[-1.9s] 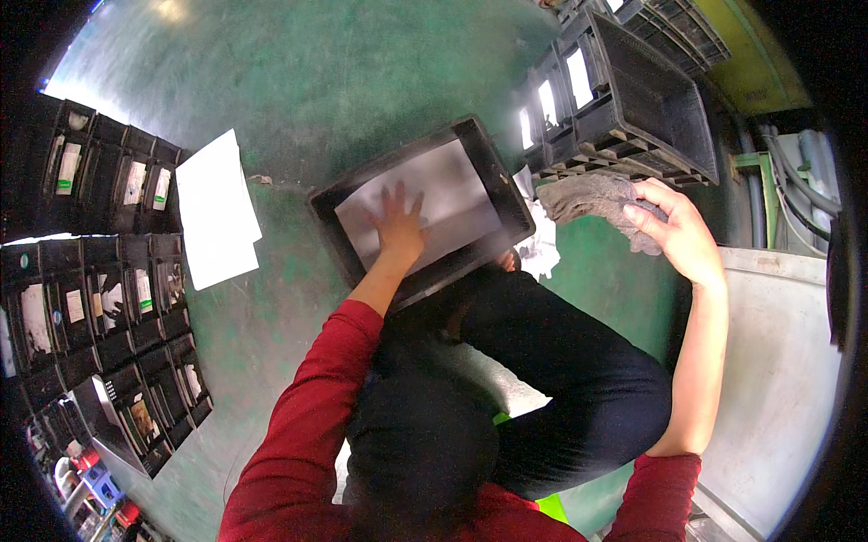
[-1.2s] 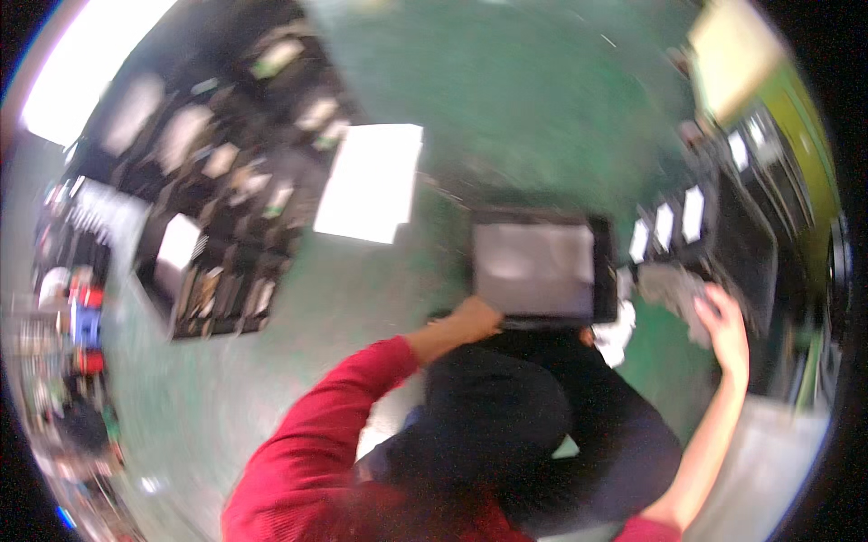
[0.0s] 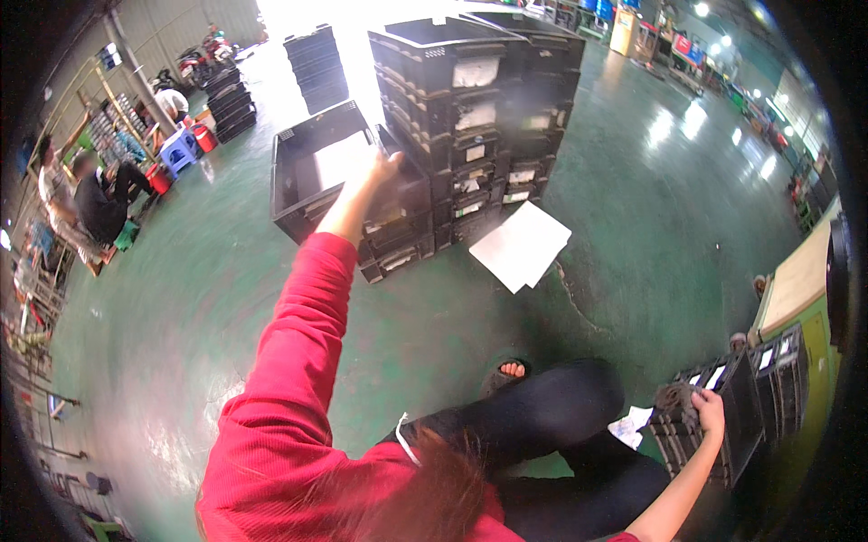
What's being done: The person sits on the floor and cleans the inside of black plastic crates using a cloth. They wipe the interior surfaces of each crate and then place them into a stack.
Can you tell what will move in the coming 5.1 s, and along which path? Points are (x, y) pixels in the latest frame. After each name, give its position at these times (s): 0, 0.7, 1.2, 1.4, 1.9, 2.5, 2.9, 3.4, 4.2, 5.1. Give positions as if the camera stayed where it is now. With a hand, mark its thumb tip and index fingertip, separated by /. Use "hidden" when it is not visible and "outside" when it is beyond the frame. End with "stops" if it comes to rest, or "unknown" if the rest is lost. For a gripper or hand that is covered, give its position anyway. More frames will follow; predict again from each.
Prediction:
black plastic crate: (346, 176) (362, 155) (360, 151) (362, 149) (363, 153) (377, 156) stops
black plastic crate: (735, 413) (735, 413) (735, 413) (735, 413) (735, 413) (732, 417) (750, 395) (625, 352) (614, 335) (610, 347)
gray cleaning cloth: (678, 402) (673, 396) (674, 404) (672, 411) (669, 397) (565, 311) (546, 300) hidden hidden hidden
white paper liner sheet: (345, 160) (372, 150) (370, 141) (370, 142) (368, 144) (392, 145) (414, 145) (452, 148) hidden hidden
white paper label: (715, 378) (715, 378) (715, 378) (715, 378) (715, 378) (714, 377) (751, 360) (633, 361) (626, 341) (616, 352)
left hand: (403, 154)/(377, 147) (384, 181)/(368, 162) (382, 171)/(365, 150) (386, 165)/(368, 146) (380, 172)/(366, 150) (577, 292)/(585, 306) (557, 293)/(564, 288) (653, 264)/(640, 261) (614, 324)/(600, 330) (640, 322)/(609, 320)
right hand: (694, 397)/(692, 395) (690, 395)/(691, 399) (690, 404)/(691, 407) (688, 405)/(692, 410) (686, 398)/(689, 398) (706, 376)/(730, 376) (759, 386)/(760, 388) (694, 322)/(690, 326) (619, 346)/(623, 329) (628, 350)/(640, 346)

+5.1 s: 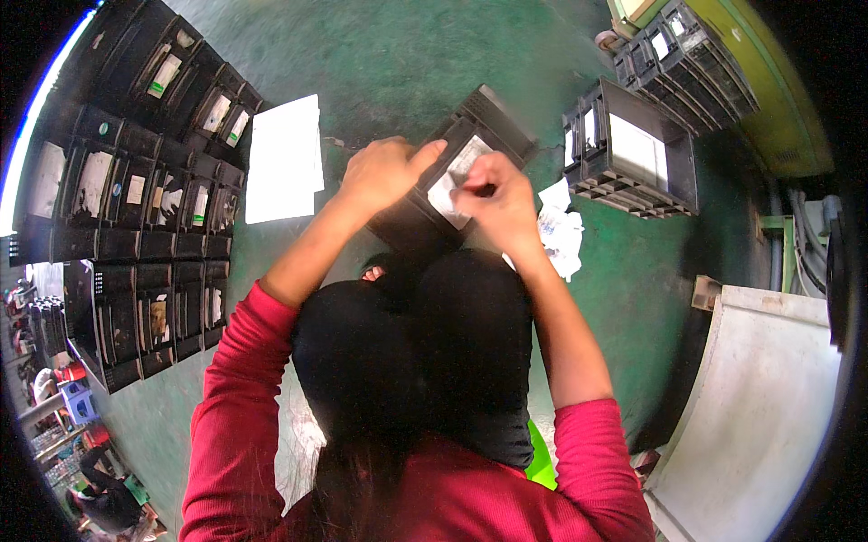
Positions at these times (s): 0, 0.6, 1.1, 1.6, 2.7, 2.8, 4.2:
white paper label: (457, 183) (589, 204) (544, 231) hidden hidden hidden hidden
left hand: (442, 145)/(407, 168) (436, 143)/(404, 165) (424, 141)/(393, 165) (431, 140)/(400, 167) (446, 149)/(409, 176) stops
right hand: (456, 195)/(470, 174) (600, 214)/(602, 190) (533, 238)/(543, 238) (519, 170)/(519, 160) (492, 159)/(486, 146) (491, 158)/(487, 145) (476, 226)/(470, 217)

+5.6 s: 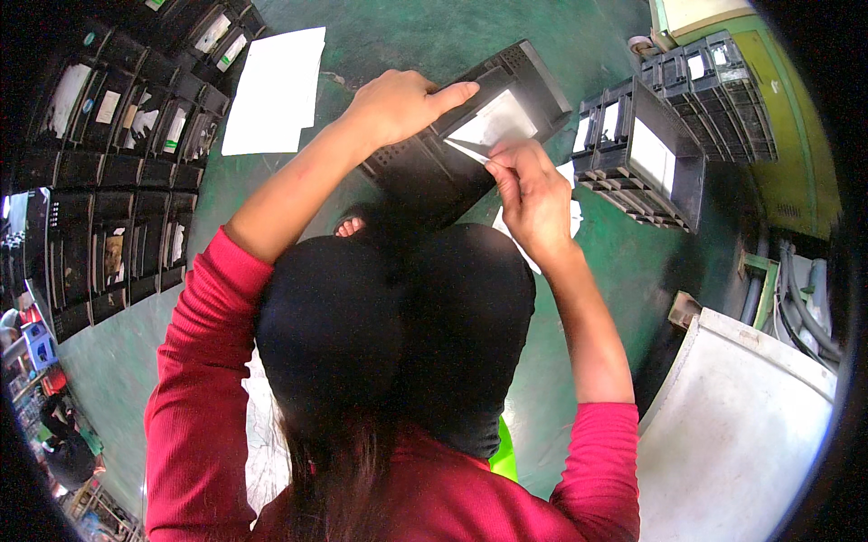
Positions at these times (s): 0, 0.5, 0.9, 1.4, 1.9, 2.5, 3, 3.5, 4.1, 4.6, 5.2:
black plastic crate: (464, 138) (462, 132) (458, 132) (464, 132) (462, 132) (462, 128) (457, 130) (486, 117) (425, 118) (413, 124) (438, 134)
gray cleaning cloth: hidden hidden hidden hidden hidden hidden hidden (416, 88) (342, 129) (287, 118) (414, 103)
torn white paper label: (488, 131) (487, 133) (486, 132) (493, 131) (493, 132) (591, 192) (542, 214) (558, 226) hidden hidden hidden
left hand: (475, 92)/(423, 112) (470, 94)/(424, 113) (470, 91)/(425, 113) (474, 93)/(425, 118) (473, 94)/(426, 118) (458, 86)/(416, 110) (456, 95)/(413, 114) (459, 170)/(450, 138) (339, 171)/(341, 158) (309, 144)/(325, 133) (402, 79)/(416, 83)
right hand: (502, 163)/(512, 160) (675, 124)/(670, 125) (483, 194)/(498, 162) (512, 153)/(519, 149) (511, 135)/(520, 130) (598, 186)/(601, 188) (540, 227)/(552, 213) (566, 235)/(578, 225) (520, 113)/(533, 113) (468, 187)/(493, 175) (480, 155)/(489, 132)

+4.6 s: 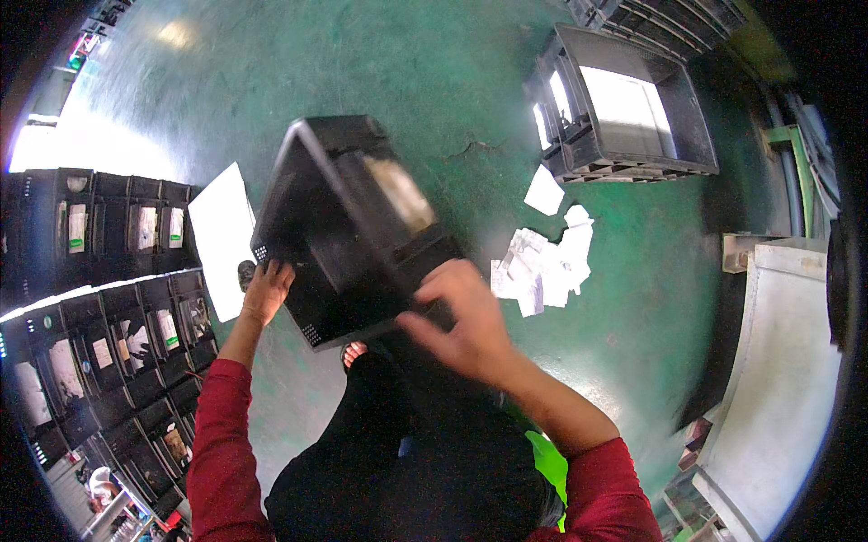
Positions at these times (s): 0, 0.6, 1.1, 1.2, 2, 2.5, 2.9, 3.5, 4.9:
black plastic crate: (353, 233) (377, 237) (377, 237) (377, 237) (377, 237) (398, 237) (400, 238) (402, 234) (404, 230)
gray cleaning cloth: (250, 275) (308, 266) (355, 63) (293, 69) (350, 212) (371, 212) (354, 218) (452, 201) (425, 224)
left hand: (282, 286)/(290, 268) (279, 253)/(299, 238) outside unknown
right hand: (414, 317)/(431, 293) (416, 263)/(414, 229) outside outside (411, 213)/(406, 187) (382, 224)/(382, 218) (357, 244)/(356, 233) (467, 208)/(474, 208) (442, 240)/(444, 216)

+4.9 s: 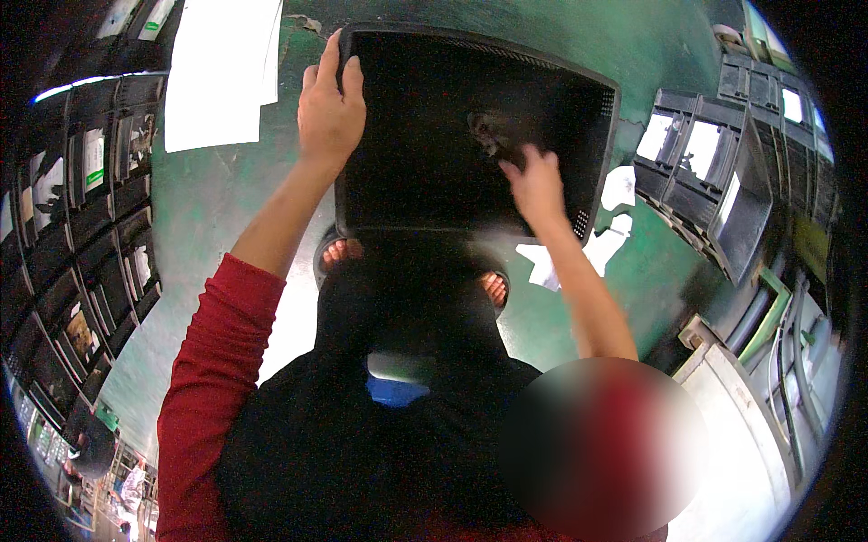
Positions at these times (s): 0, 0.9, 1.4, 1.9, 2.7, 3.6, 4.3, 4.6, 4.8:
black plastic crate: (475, 133) (475, 135) (475, 143) (470, 144) (491, 107) (472, 108) (488, 118) (475, 121) (457, 123)
gray cleaning cloth: (492, 137) (398, 191) (357, 185) (497, 217) (459, 202) (372, 183) (432, 187) (366, 174) (537, 143)
left hand: (354, 61)/(337, 33) (359, 58)/(339, 31) (359, 53)/(341, 24) (356, 55)/(339, 28) (393, 35)/outside (384, 91)/(363, 55) (397, 98)/(390, 53) (417, 17)/outside (349, 77)/(306, 44)
right hand: (503, 165)/(517, 142) (423, 203)/(427, 189) (356, 206)/(370, 202) (514, 241)/(516, 232) (457, 214)/(471, 196) (389, 174)/(388, 167) (464, 221)/(449, 209) (424, 182)/(418, 173) (539, 156)/(536, 156)

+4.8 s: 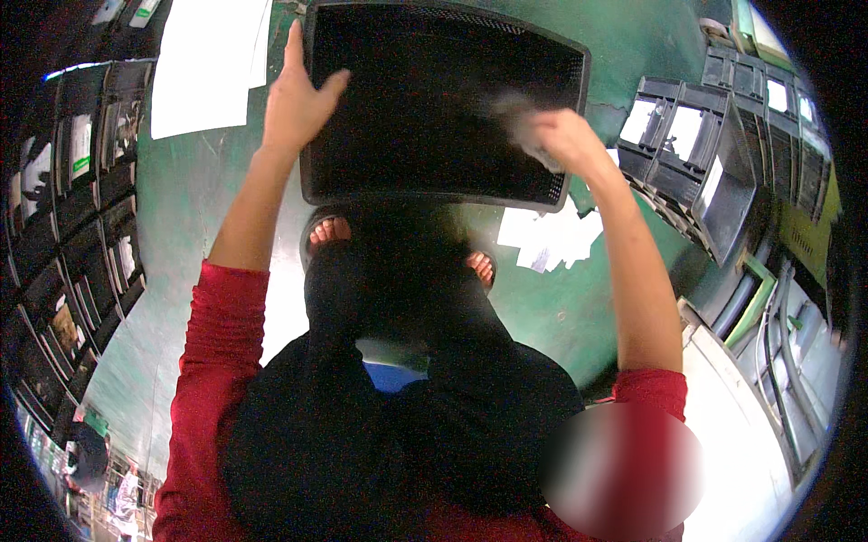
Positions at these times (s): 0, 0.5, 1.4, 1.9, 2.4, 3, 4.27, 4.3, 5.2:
black plastic crate: (443, 106) (446, 117) (449, 117) (446, 114) (465, 96) stops
gray cleaning cloth: (522, 125) (317, 173) (496, 200) (497, 33) (344, 18) (554, 136) (495, 187) (496, 186) (654, 255)
white printed paper sheet: (209, 64) (209, 64) (209, 64) (209, 64) (209, 64) (209, 64) (208, 42) (209, 41) (485, 108)
left hand: (339, 58)/(298, 27) (339, 65)/(330, 20) (341, 67)/(336, 21) (346, 67)/(337, 22) (275, 46)/(341, 42) (363, 48)/(333, 22) (242, 115)/(232, 88) (241, 115)/(231, 87) (393, 33)/(407, 15)
right hand: (524, 137)/(521, 138) (346, 192)/(350, 191) (520, 211)/(519, 211) (521, 45)/(516, 22) (349, 59)/(332, 52) (590, 109)/(587, 88) (538, 201)/(543, 184) (539, 203)/(544, 186) (670, 279)/(681, 265)

